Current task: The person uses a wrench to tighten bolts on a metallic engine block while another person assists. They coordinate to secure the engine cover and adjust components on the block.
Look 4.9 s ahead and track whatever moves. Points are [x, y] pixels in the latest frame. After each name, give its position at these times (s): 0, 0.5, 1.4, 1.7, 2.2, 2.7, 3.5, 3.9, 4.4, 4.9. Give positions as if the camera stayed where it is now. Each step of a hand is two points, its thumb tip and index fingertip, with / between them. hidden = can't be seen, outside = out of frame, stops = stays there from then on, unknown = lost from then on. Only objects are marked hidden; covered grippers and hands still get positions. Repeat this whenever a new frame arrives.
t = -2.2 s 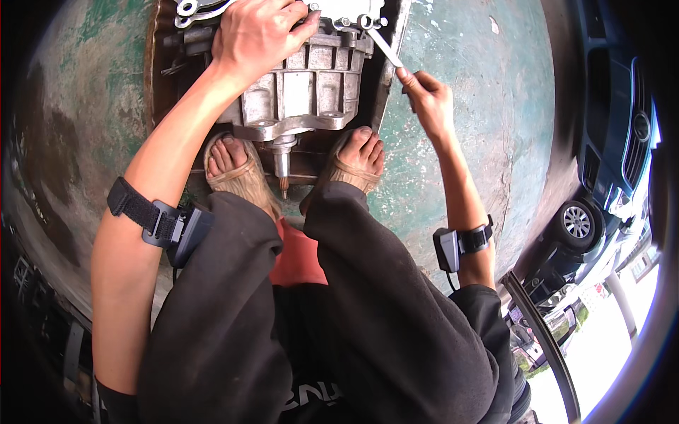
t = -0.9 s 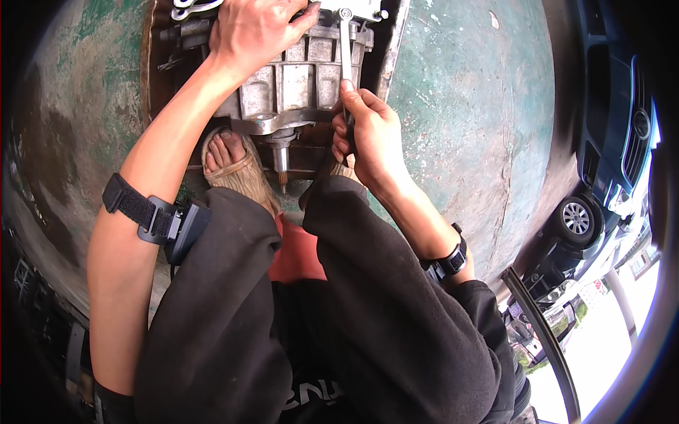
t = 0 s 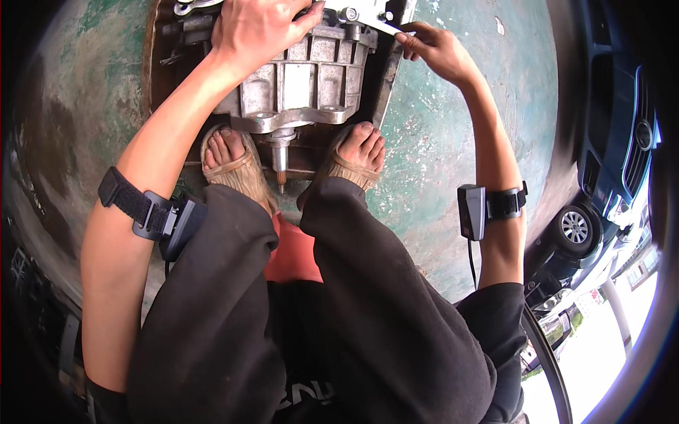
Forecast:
silver combination wrench: [401, 35] [439, 11] [356, 83] [370, 72] [403, 33] [402, 32] [361, 81] [355, 85] [357, 81] [408, 29]
right hand: [396, 37]/[406, 34] [434, 17]/[429, 26] [353, 67]/[344, 90] [367, 70]/[364, 85] [400, 41]/[417, 45] [400, 41]/[423, 48] [357, 89]/[348, 95] [350, 90]/[339, 100] [355, 88]/[348, 93] [409, 40]/[416, 34]

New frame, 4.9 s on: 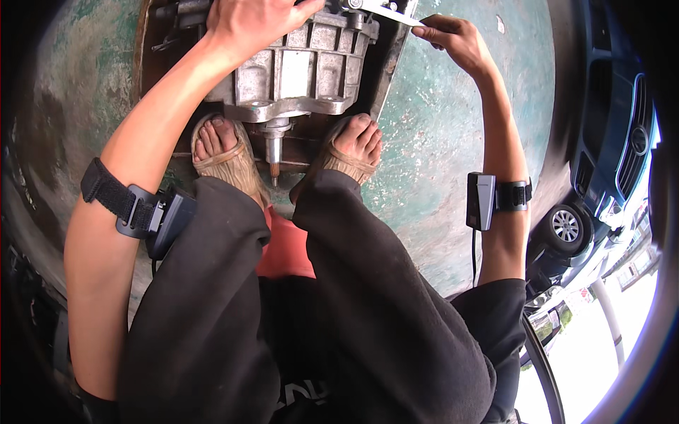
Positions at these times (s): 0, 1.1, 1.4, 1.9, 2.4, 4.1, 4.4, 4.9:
silver combination wrench: [410, 21] [350, 73] [363, 65] [410, 15] [441, 9] [397, 31] [402, 14] [357, 67]
left hand: outside outside outside outside outside [322, 25]/[315, 20] [311, 17]/[306, 8] [312, 5]/[299, 3]
right hand: [411, 32]/[417, 27] [348, 69]/[347, 93] [359, 68]/[361, 93] [412, 24]/[421, 18] [430, 5]/[430, 12] [411, 37]/[427, 36] [408, 17]/[413, 35] [354, 73]/[351, 79]

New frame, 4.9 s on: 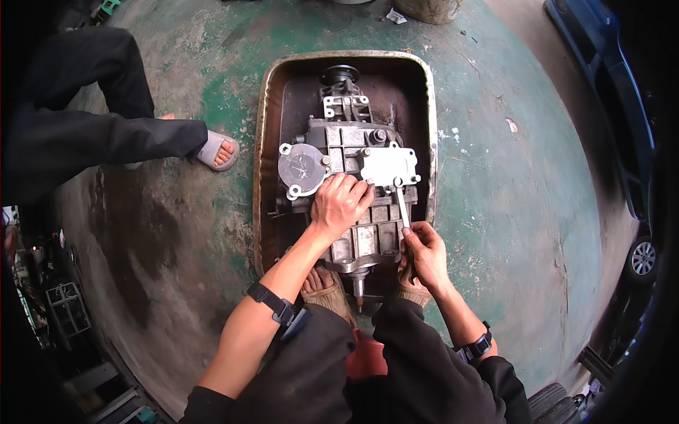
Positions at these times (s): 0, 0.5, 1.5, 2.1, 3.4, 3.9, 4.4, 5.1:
silver combination wrench: [406, 225] [401, 229] [430, 184] [419, 218] hidden [424, 204] [407, 228] [397, 231]
left hand: [370, 188]/[362, 188] [369, 188]/[362, 188] [369, 188]/[361, 189] [368, 188]/[360, 188] [407, 167]/[401, 164] [387, 184]/[384, 185] [371, 184]/[363, 184] [369, 182]/[359, 182]
right hand: [405, 230]/[404, 233] [401, 232]/[400, 237] [433, 186]/[435, 180] [419, 219]/[418, 232] [438, 209]/[434, 201] [422, 229]/[417, 221] [404, 228]/[400, 236] [395, 225]/[391, 236]

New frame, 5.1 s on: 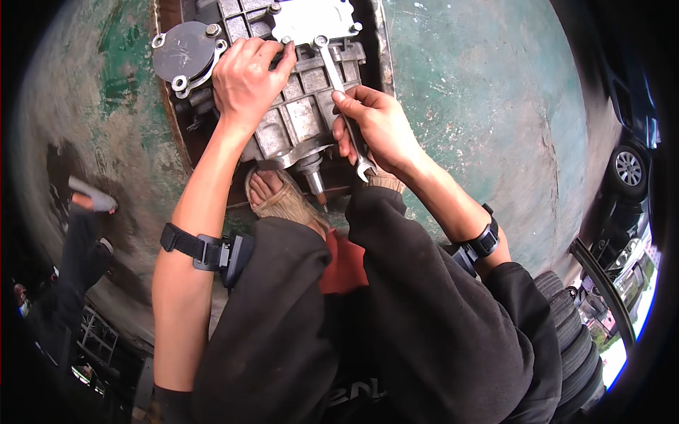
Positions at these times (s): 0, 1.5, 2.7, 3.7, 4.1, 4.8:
silver combination wrench: [342, 101] [346, 104] [377, 37] [370, 43] [370, 38] [347, 21]
hex-head cover bolt: [320, 42] [322, 40] [327, 35] [326, 37] [327, 35] [333, 32]
right hand: [337, 93]/[336, 109] [347, 101]/[339, 114] [381, 39]/[394, 42] [379, 40]/[378, 35] [375, 29]/[376, 12] outside

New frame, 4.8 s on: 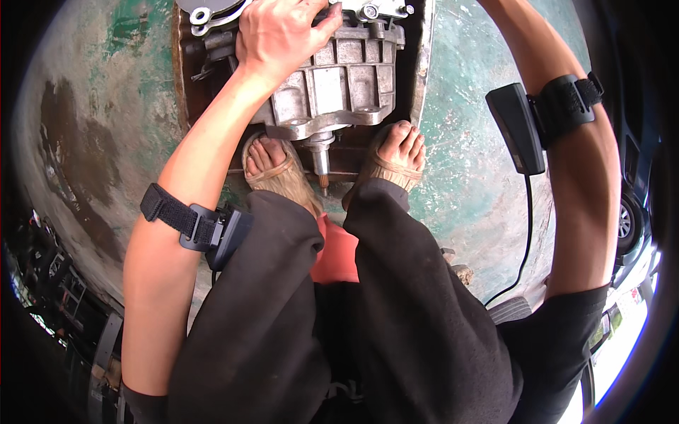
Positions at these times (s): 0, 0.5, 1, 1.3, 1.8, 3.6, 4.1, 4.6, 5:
silver combination wrench: [390, 4] [372, 20] [332, 60] [389, 80] outside outside outside [323, 47] [382, 71]
hex-head cover bolt: [370, 12] [373, 18] [362, 5] [372, 12] [378, 19] [357, 14] [367, 14] [381, 15] [372, 14]
left hand: [336, 9]/[321, 7] [329, 19]/[324, 1] [339, 17]/[326, 10] [343, 16]/[328, 10] [337, 14]/[323, 11] [325, 12]/[314, 10] [315, 2]/outside [318, 10]/[320, 2] [331, 12]/[321, 6]
right hand: outside outside [319, 84]/[326, 71] [408, 139]/[390, 107] outside outside [376, 101]/[382, 90] [304, 73]/[297, 66] [394, 146]/[387, 96]

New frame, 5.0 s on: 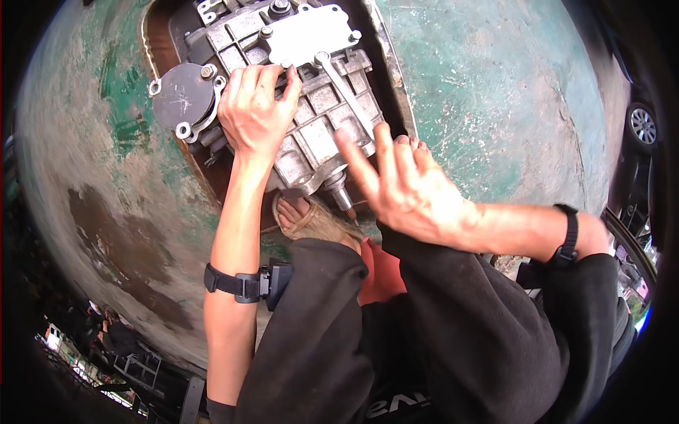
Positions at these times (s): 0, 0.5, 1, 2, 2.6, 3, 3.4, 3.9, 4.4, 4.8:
silver combination wrench: [353, 106] [364, 37] [272, 39] [388, 126] [379, 100] [380, 95] [429, 59] [358, 32] [373, 38] [444, 3]
hex-head cover bolt: [321, 58] [316, 60] [315, 62] [318, 59] [347, 98] [350, 101] [371, 21] hidden hidden hidden
left hand: [290, 69]/[279, 69] [288, 72]/[280, 58] [299, 83]/[275, 66] [320, 60]/[311, 47] [336, 107]/[338, 93] [346, 110]/[344, 100] [354, 105]/[343, 103] stops
right hand: [392, 167]/[366, 128] [408, 26]/[400, 22] [190, 55]/[190, 40] [384, 137]/[386, 111] [354, 104]/[358, 88] [352, 106]/[359, 103] [373, 17]/[383, 34] [332, 37]/[358, 35] [353, 28]/[364, 30] outside/[431, 7]

